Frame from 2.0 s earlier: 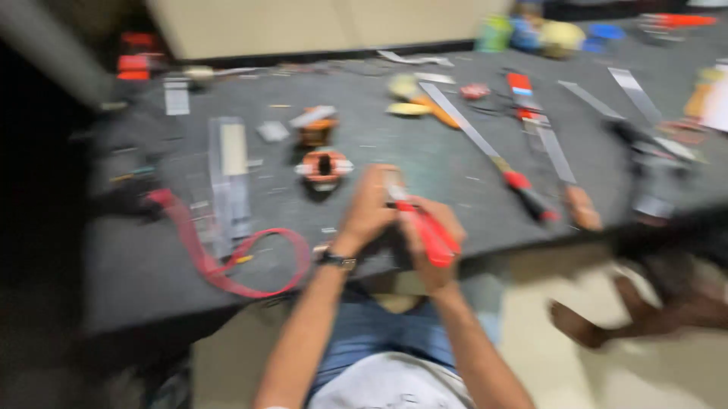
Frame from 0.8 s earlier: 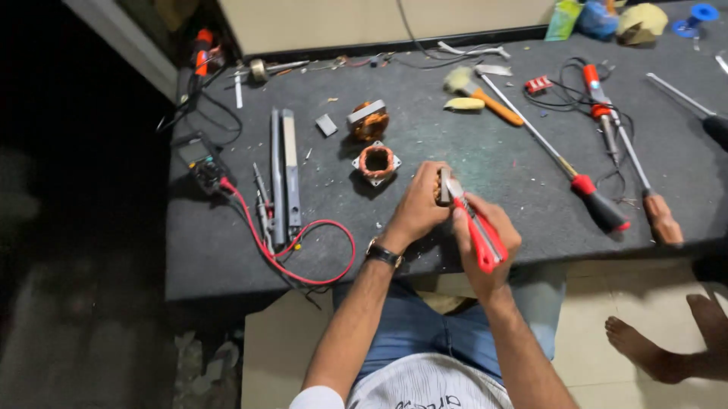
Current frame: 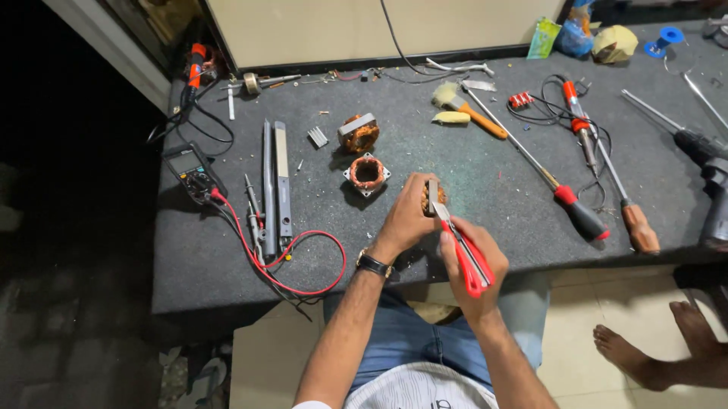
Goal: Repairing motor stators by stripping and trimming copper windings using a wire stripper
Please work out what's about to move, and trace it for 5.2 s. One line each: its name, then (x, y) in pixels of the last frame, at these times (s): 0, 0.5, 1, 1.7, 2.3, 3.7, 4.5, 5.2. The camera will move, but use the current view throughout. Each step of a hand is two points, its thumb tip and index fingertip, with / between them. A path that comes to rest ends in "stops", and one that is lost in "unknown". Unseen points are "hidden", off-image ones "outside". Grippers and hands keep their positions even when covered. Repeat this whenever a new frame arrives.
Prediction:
red utility knife: (465, 251) (457, 237) (458, 252) (461, 233) (466, 236) (463, 224) (464, 243) (467, 232)
left hand: (455, 223)/(438, 184) (451, 218)/(436, 183) (455, 219)/(437, 180) (449, 218)/(437, 179) (452, 221)/(437, 178) (451, 220)/(436, 172) stops
right hand: (442, 234)/(449, 220) (438, 221)/(442, 210) (438, 236)/(445, 223) (442, 216)/(448, 206) (445, 219)/(448, 210) (444, 207)/(449, 198) (442, 228)/(447, 218) (444, 215)/(448, 206)

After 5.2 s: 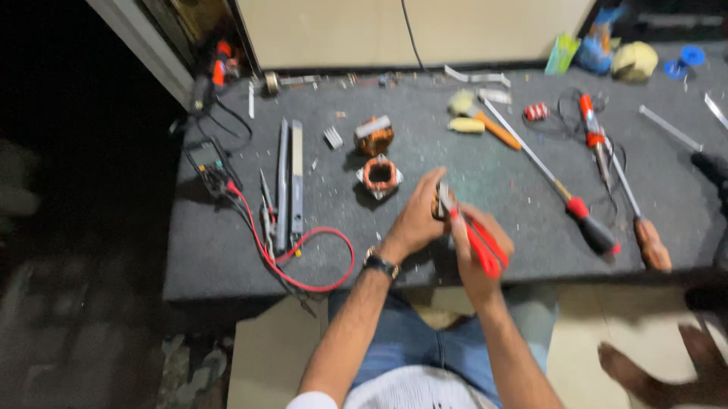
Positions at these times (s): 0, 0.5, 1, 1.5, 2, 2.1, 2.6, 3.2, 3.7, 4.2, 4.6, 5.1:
right hand: (454, 218)/(458, 209) (458, 222)/(462, 212) (460, 215)/(463, 209) (456, 226)/(461, 215) (457, 213)/(463, 204) (455, 225)/(462, 215) (460, 212)/(468, 205) (467, 215)/(475, 200) (455, 231)/(462, 218) (453, 211)/(462, 201) (452, 226)/(460, 214) (453, 210)/(462, 201)

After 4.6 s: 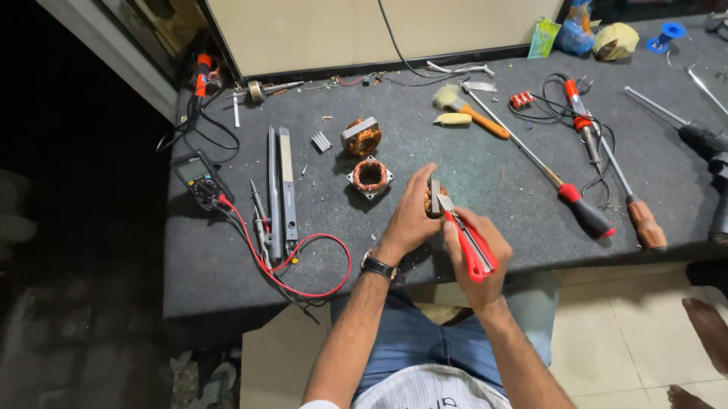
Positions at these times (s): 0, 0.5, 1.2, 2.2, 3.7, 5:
red utility knife: (468, 240) (467, 224) (470, 229) (471, 237) (481, 231) (469, 231)
right hand: (445, 223)/(452, 211) (445, 207)/(453, 197) (448, 211)/(454, 200) (451, 219)/(456, 210) (468, 217)/(475, 201) (448, 215)/(454, 202)

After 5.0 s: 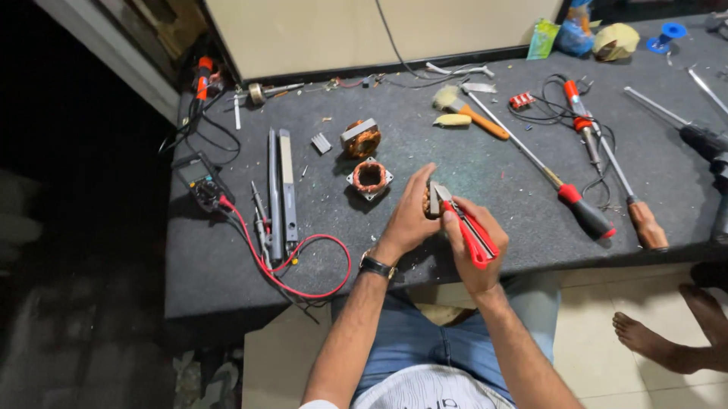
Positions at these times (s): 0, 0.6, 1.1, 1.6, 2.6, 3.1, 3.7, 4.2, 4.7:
red utility knife: (468, 229) (467, 242) (467, 260) (467, 251) (465, 256) (464, 249) (468, 247) (468, 234) (470, 244)
right hand: (447, 214)/(453, 201) (446, 226)/(450, 213) (446, 243)/(450, 230) (447, 234)/(451, 221) (442, 241)/(446, 226) (443, 233)/(446, 219) (448, 229)/(453, 218) (447, 221)/(452, 209) (450, 229)/(454, 218)

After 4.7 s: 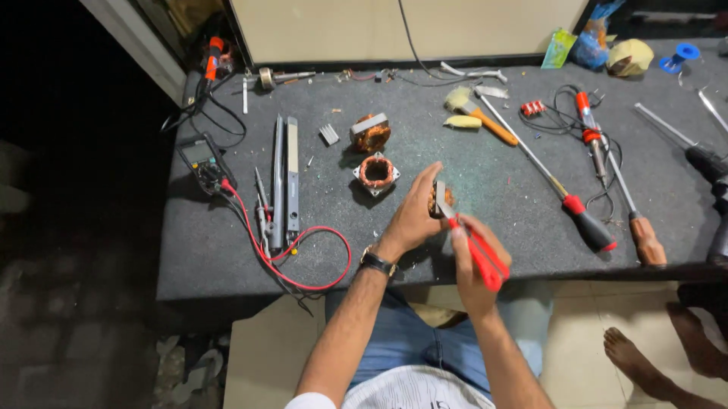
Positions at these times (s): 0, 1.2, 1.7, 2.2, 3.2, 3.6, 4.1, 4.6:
red utility knife: (475, 248) (475, 225) (478, 251) (481, 237) (484, 242) (481, 248) (485, 256) (485, 243)
right hand: (456, 231)/(461, 220) (455, 208)/(461, 198) (457, 233)/(463, 222) (463, 225)/(469, 211) (469, 229)/(473, 213) (467, 235)/(472, 216) (470, 241)/(476, 222) (472, 229)/(476, 210)

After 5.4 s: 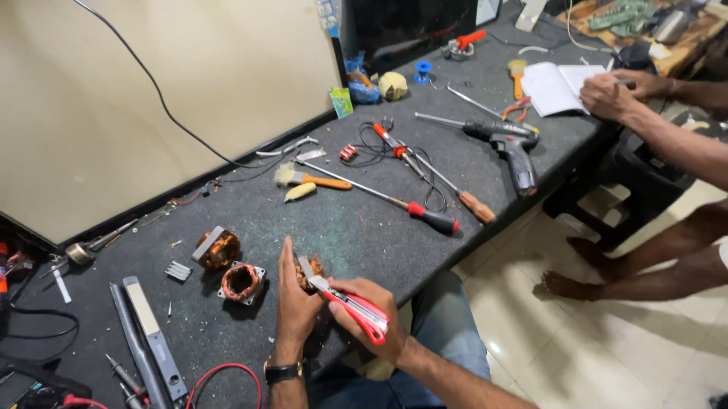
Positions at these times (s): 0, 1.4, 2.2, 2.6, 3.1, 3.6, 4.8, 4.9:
red utility knife: (354, 309) (353, 309) (348, 295) (352, 301) (358, 307) (347, 296) (362, 314) (352, 302)
right hand: (333, 307)/(329, 287) (334, 306)/(329, 286) (328, 292)/(324, 273) (331, 298)/(327, 278) (338, 304)/(335, 284) (328, 294)/(325, 277) (341, 310)/(338, 292) (329, 301)/(327, 283)

